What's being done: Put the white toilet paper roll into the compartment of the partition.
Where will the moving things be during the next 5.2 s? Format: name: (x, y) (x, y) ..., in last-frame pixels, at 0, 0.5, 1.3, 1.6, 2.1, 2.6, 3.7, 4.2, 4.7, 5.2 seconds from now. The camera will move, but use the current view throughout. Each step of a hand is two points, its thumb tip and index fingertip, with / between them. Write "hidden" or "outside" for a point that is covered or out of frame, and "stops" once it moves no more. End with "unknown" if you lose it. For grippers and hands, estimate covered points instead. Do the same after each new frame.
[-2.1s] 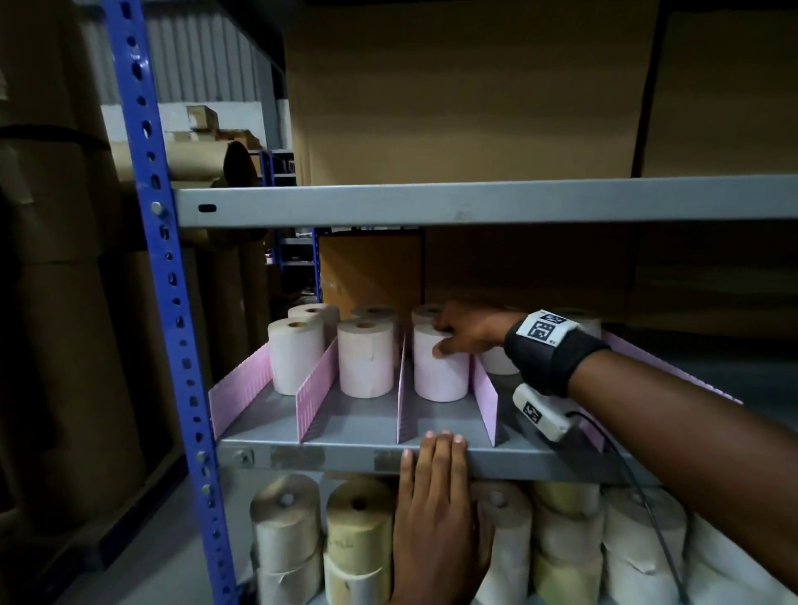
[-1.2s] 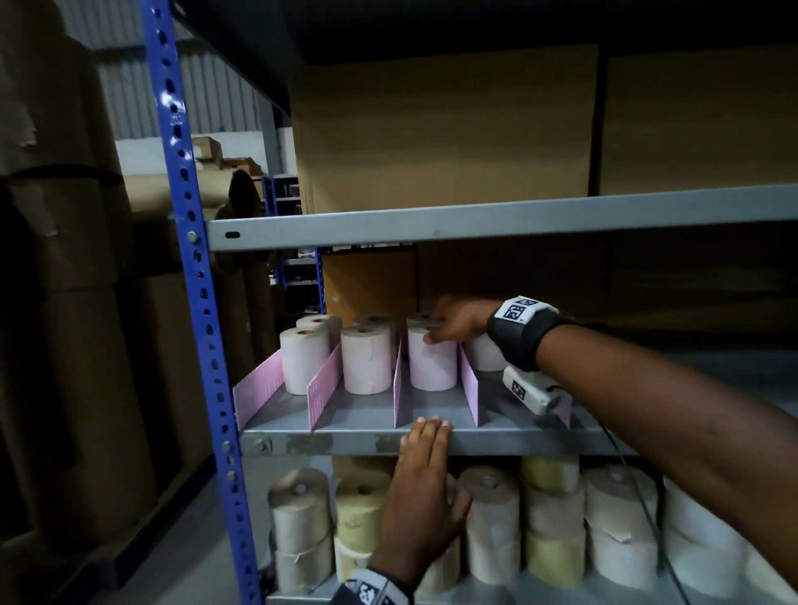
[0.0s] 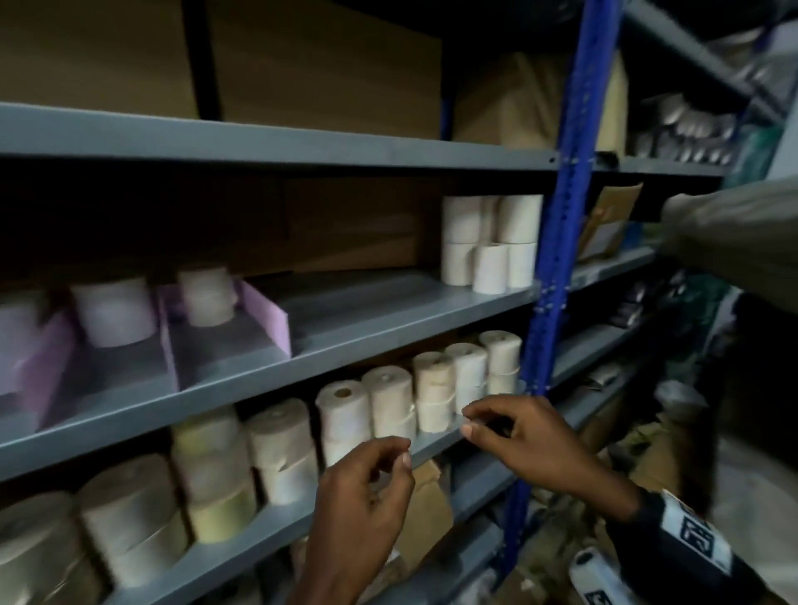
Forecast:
white toilet paper roll: (490, 268) (490, 268) (491, 264) (492, 266) (514, 273) (469, 331) (101, 449) (92, 380) (101, 337) (102, 325)
left hand: (410, 459)/(417, 451) (486, 324)/(482, 316) (505, 280)/(477, 268) (506, 277)/(477, 267) (532, 298)/(501, 274) (489, 361)/(453, 324) (181, 561)/(82, 505) (199, 484)/(124, 433) (194, 456)/(141, 411) (191, 459)/(148, 408)
right hand: (465, 425)/(461, 411) (539, 305)/(540, 299) (494, 250)/(497, 238) (490, 255)/(488, 245) (525, 260)/(513, 250) (492, 313)/(463, 298) (60, 448)/(58, 401) (63, 374)/(72, 340) (90, 328)/(109, 320) (109, 319)/(117, 295)

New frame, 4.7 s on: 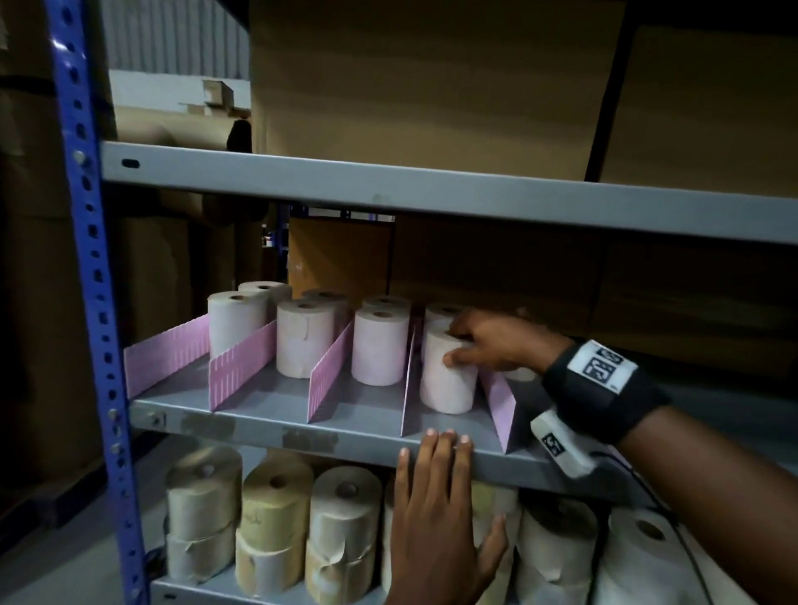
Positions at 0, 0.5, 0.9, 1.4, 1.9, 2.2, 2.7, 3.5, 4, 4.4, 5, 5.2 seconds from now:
left hand: (501, 534)/(463, 454) (496, 535)/(468, 454) (494, 546)/(465, 445) (484, 573)/(471, 500) outside outside outside outside outside outside outside outside
right hand: (446, 360)/(458, 355) (451, 352)/(468, 335) (454, 350)/(459, 328) (533, 470)/(522, 406) outside outside outside outside outside outside outside outside

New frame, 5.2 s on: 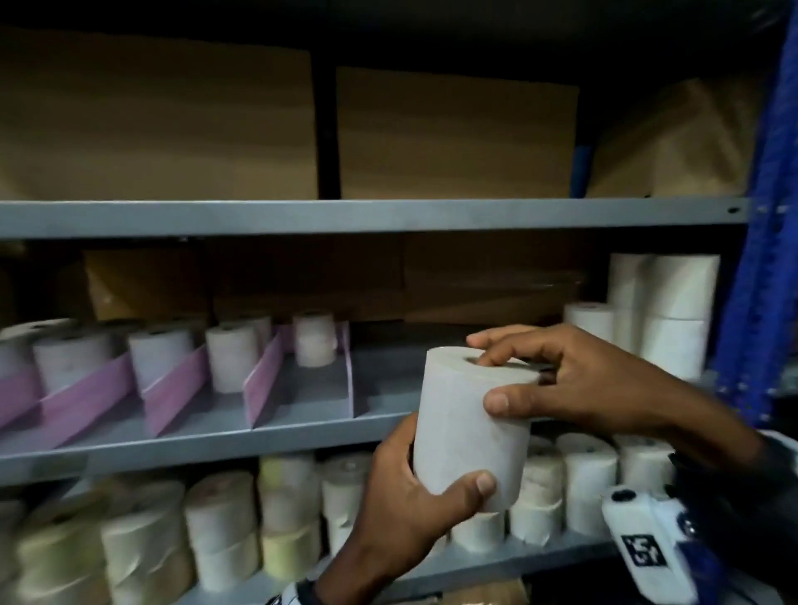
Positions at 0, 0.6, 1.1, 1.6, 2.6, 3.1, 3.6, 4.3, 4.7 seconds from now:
white toilet paper roll: (473, 427) (269, 479) (297, 395) (303, 364) (307, 354) stops
left hand: (484, 479)/(456, 414) (266, 552)/(240, 472) (325, 543)/(306, 463) (335, 500)/(312, 432) (323, 511)/(316, 435) (312, 499)/(305, 426) (434, 546)/(437, 479) (583, 359)/(575, 346) (575, 341)/(560, 338)
right hand: (493, 410)/(467, 374) (238, 481)/(256, 433) (270, 386)/(285, 363) (293, 355)/(305, 351) (308, 343)/(304, 334) (343, 339)/(341, 324) (522, 445)/(520, 425) (629, 341)/(627, 324) (602, 318)/(605, 303)

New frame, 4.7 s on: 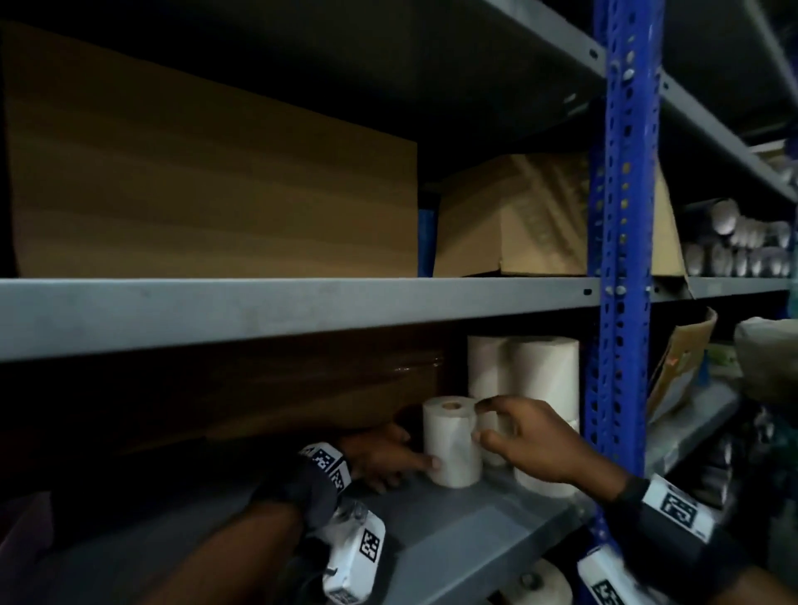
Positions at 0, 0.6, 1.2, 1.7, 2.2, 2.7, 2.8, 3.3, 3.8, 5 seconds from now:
white toilet paper roll: (451, 440) (456, 444) (510, 473) outside hidden hidden hidden hidden hidden hidden
left hand: (443, 463)/(423, 452) (451, 473)/(449, 452) (520, 561)/(528, 468) unknown
right hand: (474, 432)/(472, 405) (438, 436)/(444, 399) (514, 497)/(507, 433) unknown

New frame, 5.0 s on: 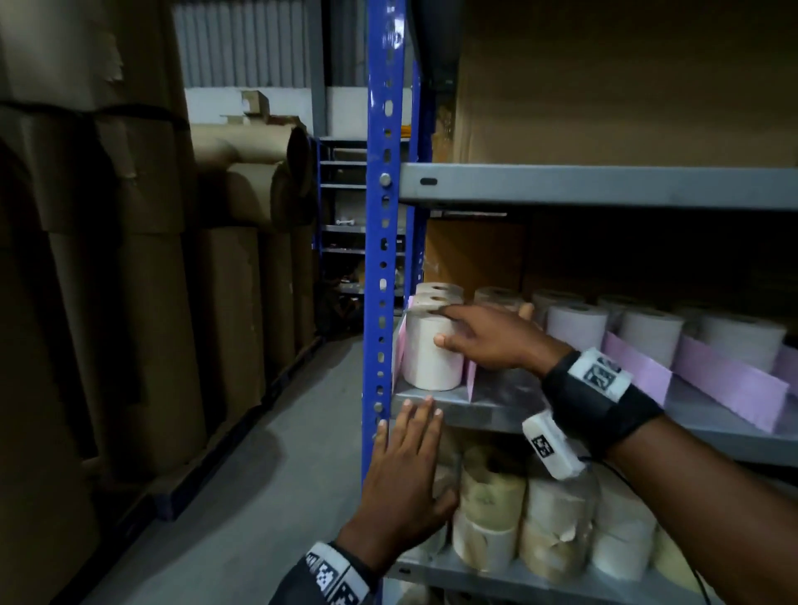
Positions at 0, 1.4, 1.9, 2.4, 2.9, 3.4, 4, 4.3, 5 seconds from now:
white toilet paper roll: outside outside outside outside outside outside outside outside (735, 577)
left hand: (458, 479)/(440, 403) outside outside outside outside outside outside outside outside/(633, 507)
right hand: (436, 339)/(437, 316) outside outside outside outside outside outside outside outside/(689, 492)

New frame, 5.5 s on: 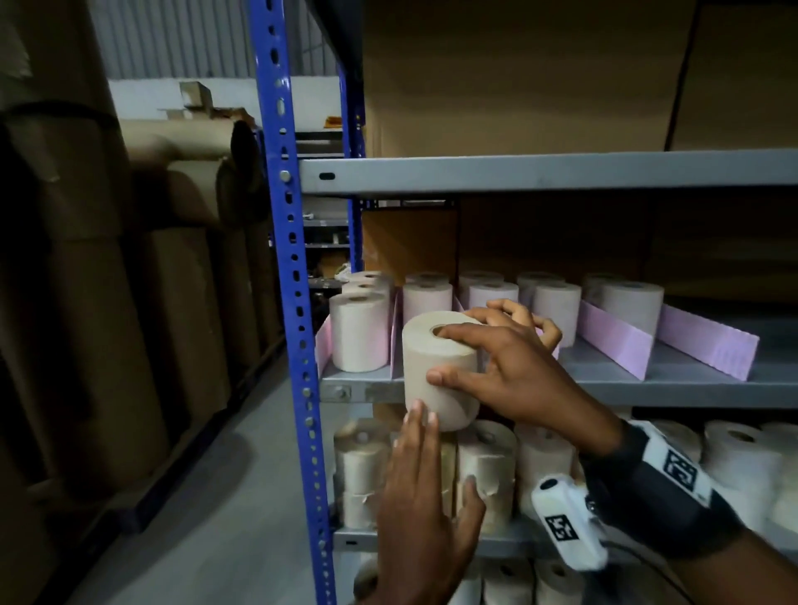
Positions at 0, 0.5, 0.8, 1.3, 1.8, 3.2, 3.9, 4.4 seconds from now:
white toilet paper roll: (440, 369) (428, 334) (427, 328) (429, 329) (430, 334) hidden hidden hidden
left hand: (474, 487)/(438, 414) (473, 454)/(443, 390) (466, 435)/(438, 396) (465, 451)/(440, 395) (445, 556)/(414, 483) outside outside outside
right hand: (432, 373)/(433, 329) (417, 323)/(422, 296) (419, 320)/(423, 291) (426, 322)/(426, 293) (497, 467)/(498, 434) outside outside outside

